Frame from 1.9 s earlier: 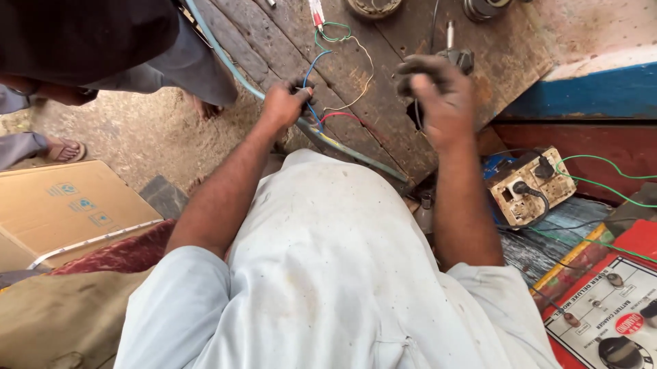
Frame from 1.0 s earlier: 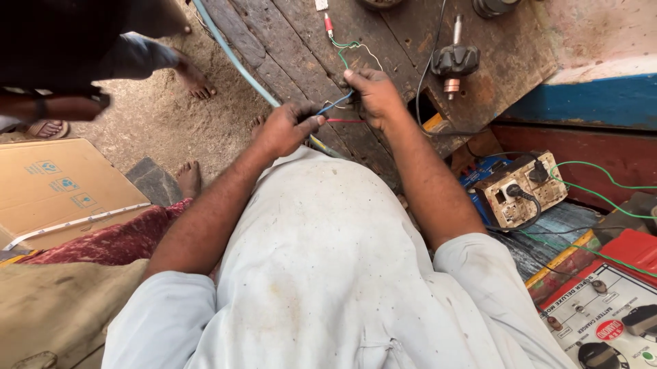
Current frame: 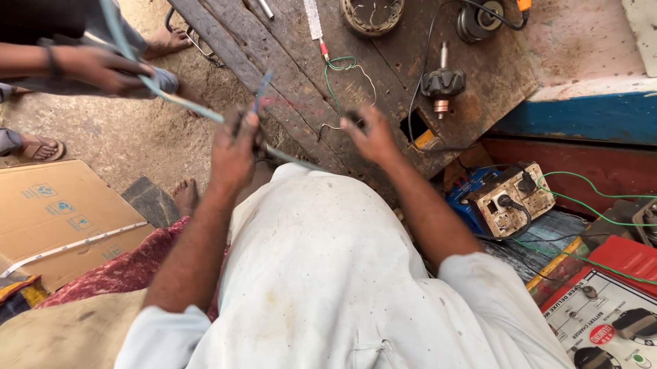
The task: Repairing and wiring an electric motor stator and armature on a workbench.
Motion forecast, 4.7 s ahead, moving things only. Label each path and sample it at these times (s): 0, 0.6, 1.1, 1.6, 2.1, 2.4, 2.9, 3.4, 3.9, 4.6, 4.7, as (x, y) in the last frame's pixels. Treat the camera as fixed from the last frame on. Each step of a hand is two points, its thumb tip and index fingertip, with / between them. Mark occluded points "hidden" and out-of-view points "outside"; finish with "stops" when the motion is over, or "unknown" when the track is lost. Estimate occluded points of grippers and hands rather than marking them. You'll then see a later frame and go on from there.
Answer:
long light-blue cable: (195, 108) (217, 94) (168, 58) (148, 41) stops
red lead wire: (287, 105) (333, 65) (323, 6) (307, 46) (339, 62) (350, 56) (338, 44) (338, 44) (345, 44) stops
blue lead wire: (261, 92) (289, 33) (304, 26) (334, 92) (302, 20) (312, 55) (318, 53) stops
left hand: (255, 115)/(263, 123) (283, 55)/(294, 51) (297, 34)/(304, 42) (317, 101)/(324, 104) (300, 25)/(303, 18) outside (326, 7)/outside (323, 6)/outside (323, 2)/outside outside outside
right hand: (343, 122)/(348, 104) (409, 152)/(400, 138) (386, 108)/(387, 106) (351, 50)/(340, 57) (363, 37)/(361, 38) (382, 13)/(384, 8) (355, 10)/(362, 13) (357, 8)/(362, 10) (368, 2)/(369, 8) stops

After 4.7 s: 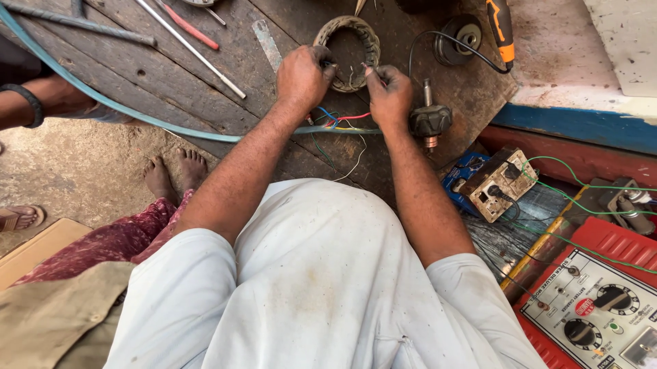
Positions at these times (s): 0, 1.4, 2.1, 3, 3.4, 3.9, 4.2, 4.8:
ring-shaped wound stator: (347, 53) (347, 53) (350, 53) (344, 47) (337, 39) (336, 37) (328, 46) (329, 80)
red lead wire: (357, 117) (355, 121) (353, 128) (362, 107) (367, 104) (366, 108) (359, 114) (352, 138)
blue lead wire: (327, 113) (324, 115) (318, 122) (334, 105) (329, 96) (321, 89) (317, 104) (302, 138)
left hand: (331, 69)/(328, 56) (329, 71)/(326, 60) (309, 75)/(307, 65) (330, 38)/(331, 49) (314, 27)/(320, 40) (305, 27)/(318, 42) (287, 38)/(309, 45) (309, 108)/(318, 102)
right hand: (368, 70)/(371, 76) (364, 73)/(367, 79) (355, 90)/(359, 76) (381, 51)/(371, 43) (391, 55)/(385, 45) (380, 58)/(375, 51) (378, 53)/(376, 70) (379, 81)/(373, 101)

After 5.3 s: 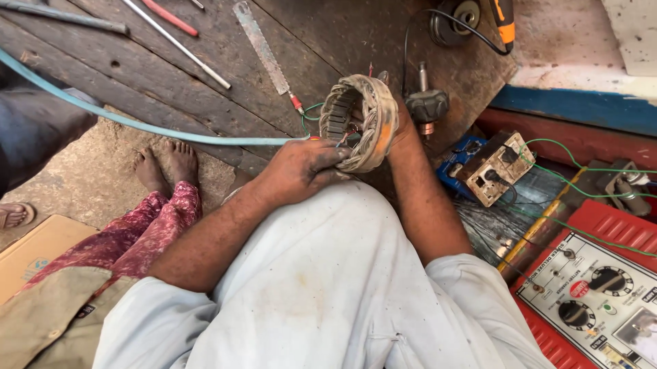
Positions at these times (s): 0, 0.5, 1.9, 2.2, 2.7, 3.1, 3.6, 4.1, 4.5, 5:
ring-shaped wound stator: (358, 123) (348, 131) (348, 73) (344, 55) stops
red lead wire: (371, 72) (369, 81) (350, 127) (355, 117) (357, 122) (346, 124) (348, 122) (348, 120) stops
blue lead wire: hidden hidden (308, 137) (304, 118) (315, 124) (321, 119) stops
left hand: (342, 179)/(351, 152) (326, 181)/(337, 160) (328, 106)/(319, 77) (311, 78)/(300, 53) (311, 61)/(308, 58) (323, 62)/(321, 50) (323, 64)/(320, 50) stops
right hand: (389, 76)/(356, 82) (377, 89)/(344, 86) (395, 64)/(378, 79) (394, 62)/(385, 73) (379, 73)/(383, 65) (355, 80)/(358, 75) (356, 79)/(358, 75) (358, 77)/(360, 74) (359, 75)/(361, 74) (365, 78)/(368, 79)

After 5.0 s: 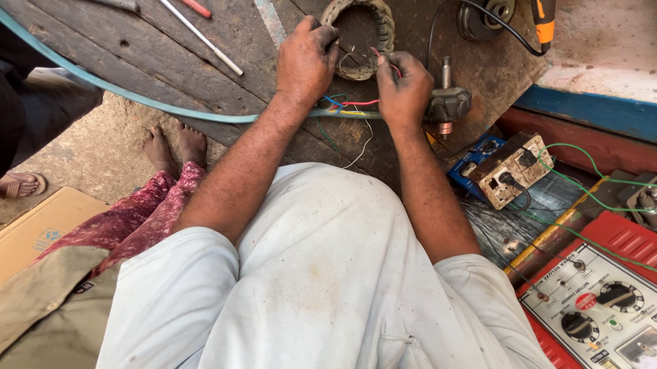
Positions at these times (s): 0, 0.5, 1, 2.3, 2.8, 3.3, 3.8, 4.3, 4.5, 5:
blue lead wire: (333, 101) (332, 102) (330, 102) (324, 89) (322, 87) (324, 86) (325, 85) (323, 83) (323, 83) (316, 91)
left hand: (336, 47)/(333, 31) (336, 46)/(335, 31) (337, 42)/(336, 29) (320, 27)/(315, 19) (320, 26)/(314, 20) (320, 26)/(315, 19) (320, 26)/(311, 18) stops
right hand: (381, 61)/(384, 63) (375, 67)/(379, 69) (372, 70)/(376, 71) (409, 68)/(408, 64) (409, 67)/(407, 66) (403, 62)/(401, 66) (404, 61)/(401, 65) (404, 62)/(402, 63) (402, 65)/(401, 66) (372, 54)/(374, 50)

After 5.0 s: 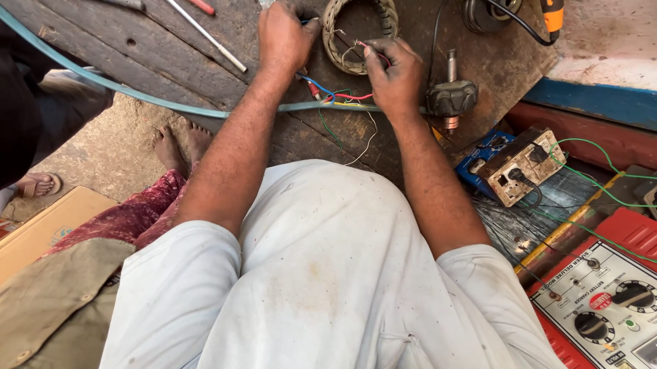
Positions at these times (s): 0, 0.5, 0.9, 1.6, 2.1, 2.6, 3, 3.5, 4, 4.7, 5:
red lead wire: (359, 97) (357, 88) (354, 83) (351, 85) (356, 82) (360, 93) (359, 92) (359, 93) (355, 84) (357, 84) (358, 92)
left hand: (316, 20)/(310, 13) (318, 21)/(311, 15) (318, 21)/(310, 15) (314, 20)/(314, 4) (312, 21)/(311, 12) (312, 20)/(311, 12) (310, 20)/(310, 12) (310, 21)/(310, 12) (306, 20)/(310, 11) stops
right hand: (372, 48)/(374, 43) (365, 37)/(367, 31) (357, 33)/(360, 27) (357, 35)/(357, 25) (375, 42)/(375, 31) (380, 60)/(381, 50) (379, 60)/(380, 50) (376, 56)/(376, 48) (372, 40)/(372, 32) (379, 43)/(380, 33) (378, 57)/(381, 47)

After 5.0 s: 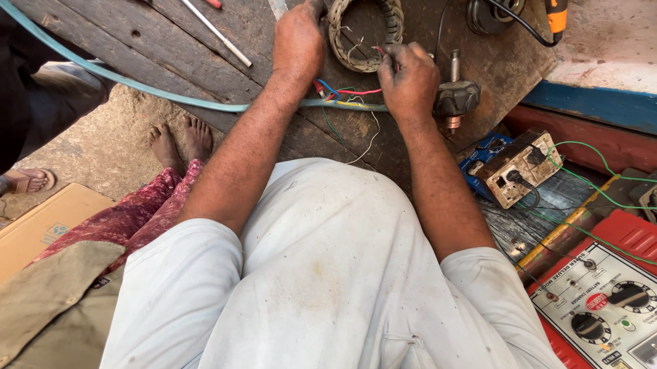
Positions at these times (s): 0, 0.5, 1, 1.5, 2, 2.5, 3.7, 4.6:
red lead wire: (365, 92) (382, 127) (448, 165) (468, 142) (467, 141) (465, 142) (459, 145) (454, 163)
blue lead wire: (327, 86) (340, 98) (459, 123) (465, 130) (463, 134) (461, 137) hidden (420, 146)
left hand: (313, 17)/(321, 10) (350, 25)/(351, 17) (465, 120)/(462, 112) (480, 108)/(480, 102) (477, 110)/(475, 103) (480, 108)/(481, 102) (476, 108)/(478, 103) (415, 113)/(411, 101)
right hand: (388, 58)/(391, 49) (411, 117)/(415, 112) (480, 161)/(484, 160) (492, 129)/(497, 127) (490, 128)/(496, 125) (491, 127)/(496, 125) (484, 128)/(489, 127) (486, 164)/(483, 161)

